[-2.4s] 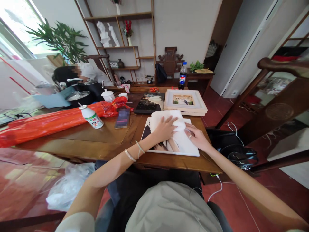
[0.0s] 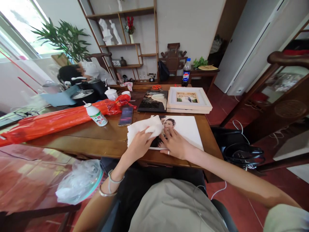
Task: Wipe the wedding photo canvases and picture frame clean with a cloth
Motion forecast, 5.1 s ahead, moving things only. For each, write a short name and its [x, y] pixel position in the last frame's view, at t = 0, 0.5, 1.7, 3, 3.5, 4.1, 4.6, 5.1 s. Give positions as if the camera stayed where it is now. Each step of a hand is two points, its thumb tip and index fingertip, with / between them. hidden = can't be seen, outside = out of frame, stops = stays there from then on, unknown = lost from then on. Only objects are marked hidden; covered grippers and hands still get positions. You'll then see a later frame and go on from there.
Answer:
white cleaning cloth: [144, 131] [137, 130] [137, 129] [155, 129] [149, 128] [147, 131] [147, 130] [149, 114]
white wedding photo canvas with yellow back stand: [173, 133] [173, 133] [213, 95] [182, 129] [175, 129] [174, 133] stops
left hand: [154, 135]/[155, 137] [135, 126]/[138, 131] [135, 126]/[134, 134] [154, 142]/[160, 146] [149, 140]/[151, 147] [149, 149]/[144, 150] [151, 147]/[148, 148] [145, 126]/[152, 125]
right hand: [160, 152]/[160, 132] [160, 148]/[154, 146] [226, 108]/[235, 97] [192, 135]/[204, 130] [202, 133]/[203, 137] [197, 141]/[204, 143] [192, 132]/[200, 138] [184, 133]/[182, 126]

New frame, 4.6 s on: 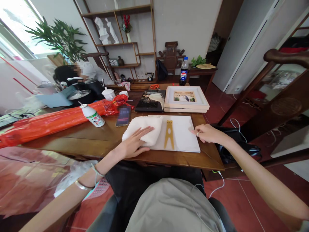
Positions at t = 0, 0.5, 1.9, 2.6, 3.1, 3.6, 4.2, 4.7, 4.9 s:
white cleaning cloth: [144, 130] [146, 114] [149, 136] [149, 125] [146, 132] [150, 142] [162, 124] [163, 120] [169, 117]
left hand: [148, 147]/[145, 148] [142, 126]/[149, 125] [154, 147]/[158, 147] [153, 134]/[157, 133] [150, 143]/[155, 141] [157, 153]/[157, 157] [168, 136]/[170, 135] [172, 127]/[171, 126] [180, 121]/[177, 122]
right hand: [189, 132]/[197, 137] [182, 132]/[179, 125] [181, 133]/[179, 123] [182, 131]/[179, 122] [183, 130]/[180, 121] stops

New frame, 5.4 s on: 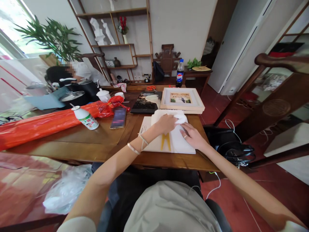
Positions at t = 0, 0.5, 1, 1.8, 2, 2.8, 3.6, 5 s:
white cleaning cloth: [168, 119] [171, 143] [171, 158] [151, 125] [155, 143] [152, 140] [150, 141] [159, 143]
left hand: [177, 123]/[176, 123] [181, 154]/[179, 152] [182, 172]/[181, 166] [155, 136]/[157, 137] [158, 157]/[159, 159] [157, 154]/[159, 155] [150, 155]/[151, 156] [166, 158]/[167, 156]

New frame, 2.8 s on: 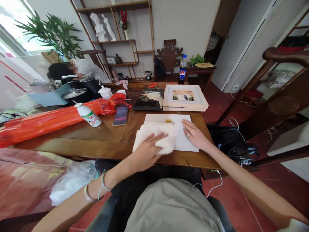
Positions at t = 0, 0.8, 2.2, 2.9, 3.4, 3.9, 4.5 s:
white cleaning cloth: [154, 138] [152, 139] [162, 141] [163, 116] [174, 116] [173, 151] [164, 126]
left hand: [160, 152]/[161, 153] [153, 153]/[153, 154] [168, 155]/[169, 153] [175, 119]/[171, 120] [183, 119]/[182, 119] [186, 165]/[186, 158] [171, 139]/[172, 138]

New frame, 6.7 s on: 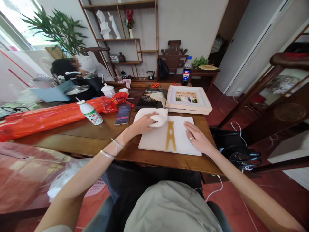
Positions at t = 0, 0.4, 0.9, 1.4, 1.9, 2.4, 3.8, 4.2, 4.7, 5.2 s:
white cleaning cloth: [151, 118] [151, 133] [152, 122] [151, 143] [156, 121] [161, 127] [166, 147] [166, 120] [182, 118] [174, 150]
left hand: [155, 126]/[156, 123] [154, 145]/[153, 145] [155, 133]/[158, 132] [156, 155]/[156, 155] [165, 133]/[163, 130] [168, 140]/[166, 135] [171, 162]/[172, 162] [176, 125]/[174, 124] [194, 121]/[191, 121] [186, 164]/[187, 156]

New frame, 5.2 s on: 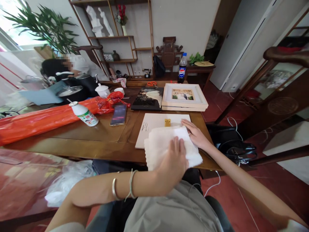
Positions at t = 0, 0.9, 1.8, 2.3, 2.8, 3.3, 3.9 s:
white cleaning cloth: [171, 148] [165, 125] [164, 124] [166, 151] [163, 121] [162, 130] [160, 148]
left hand: [184, 161]/[184, 153] [174, 135]/[176, 131] [171, 136]/[173, 131] [178, 162]/[178, 157] [171, 132]/[171, 130] [168, 142]/[169, 139] [166, 165]/[168, 162]

